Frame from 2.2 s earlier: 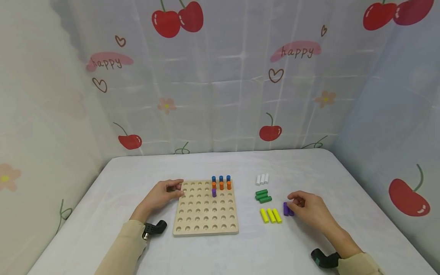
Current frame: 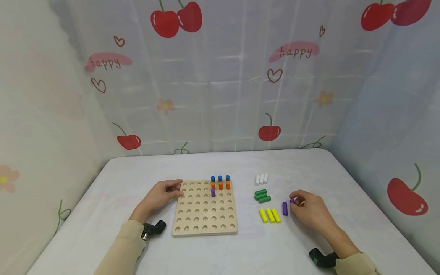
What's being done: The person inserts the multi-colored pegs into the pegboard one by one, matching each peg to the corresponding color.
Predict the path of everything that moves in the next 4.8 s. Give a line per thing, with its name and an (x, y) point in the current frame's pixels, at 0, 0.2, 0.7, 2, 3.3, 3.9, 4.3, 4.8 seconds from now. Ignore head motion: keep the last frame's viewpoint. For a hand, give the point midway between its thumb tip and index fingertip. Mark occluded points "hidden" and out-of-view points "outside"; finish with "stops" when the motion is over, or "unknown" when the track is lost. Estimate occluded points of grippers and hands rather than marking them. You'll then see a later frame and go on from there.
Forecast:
purple peg: (293, 202) (291, 200) (283, 198) (250, 189) (225, 188) (223, 190) stops
right hand: (293, 202) (292, 201) (283, 199) (249, 190) (225, 188) (223, 189) stops

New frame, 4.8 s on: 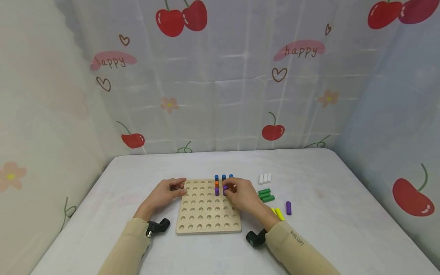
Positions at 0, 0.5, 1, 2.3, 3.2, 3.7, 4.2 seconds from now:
right hand: (225, 189) (225, 190) (226, 190) (243, 194) (269, 197) (280, 196) (284, 199)

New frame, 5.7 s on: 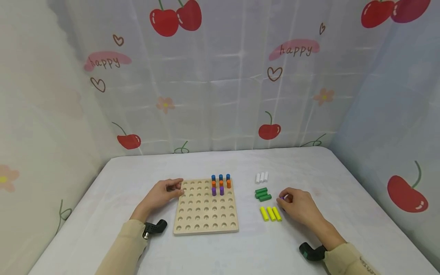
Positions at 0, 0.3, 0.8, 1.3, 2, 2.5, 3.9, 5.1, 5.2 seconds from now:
purple peg: (284, 200) (283, 196) (270, 190) (256, 188) (237, 188) (230, 188) stops
right hand: (281, 200) (279, 197) (268, 192) (254, 188) (235, 186) (229, 187) (229, 188) (253, 191) (255, 192)

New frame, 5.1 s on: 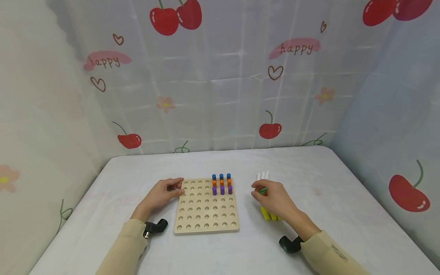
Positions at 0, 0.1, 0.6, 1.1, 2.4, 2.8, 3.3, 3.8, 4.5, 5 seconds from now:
yellow peg: (279, 216) (279, 216) (279, 216) (279, 216) (280, 207) (279, 202) (273, 197) (263, 199) (242, 197) (226, 199)
right hand: (253, 190) (255, 191) (267, 197) (272, 202) (279, 208) (277, 203) (273, 198) (263, 196) (241, 193) (226, 194)

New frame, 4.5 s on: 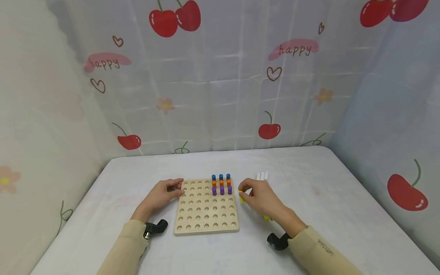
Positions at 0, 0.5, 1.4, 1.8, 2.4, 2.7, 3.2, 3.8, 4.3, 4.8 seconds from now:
yellow peg: (241, 197) (226, 199) (214, 198) stops
right hand: (241, 193) (226, 194) (215, 195) (215, 197) (217, 198) (217, 198) (225, 199) (238, 199) (249, 200) (260, 202)

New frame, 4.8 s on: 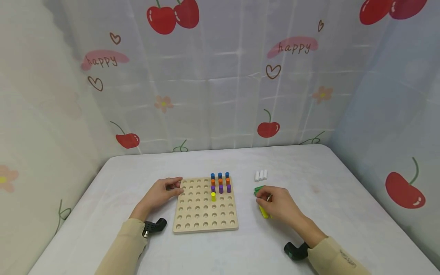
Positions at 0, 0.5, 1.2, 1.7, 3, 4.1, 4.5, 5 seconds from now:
yellow peg: (270, 211) (270, 211) (272, 213) (272, 213) (250, 201) (225, 196) (220, 197) (221, 197)
right hand: (259, 201) (267, 204) (268, 207) (269, 207) (248, 195) (224, 192) stops

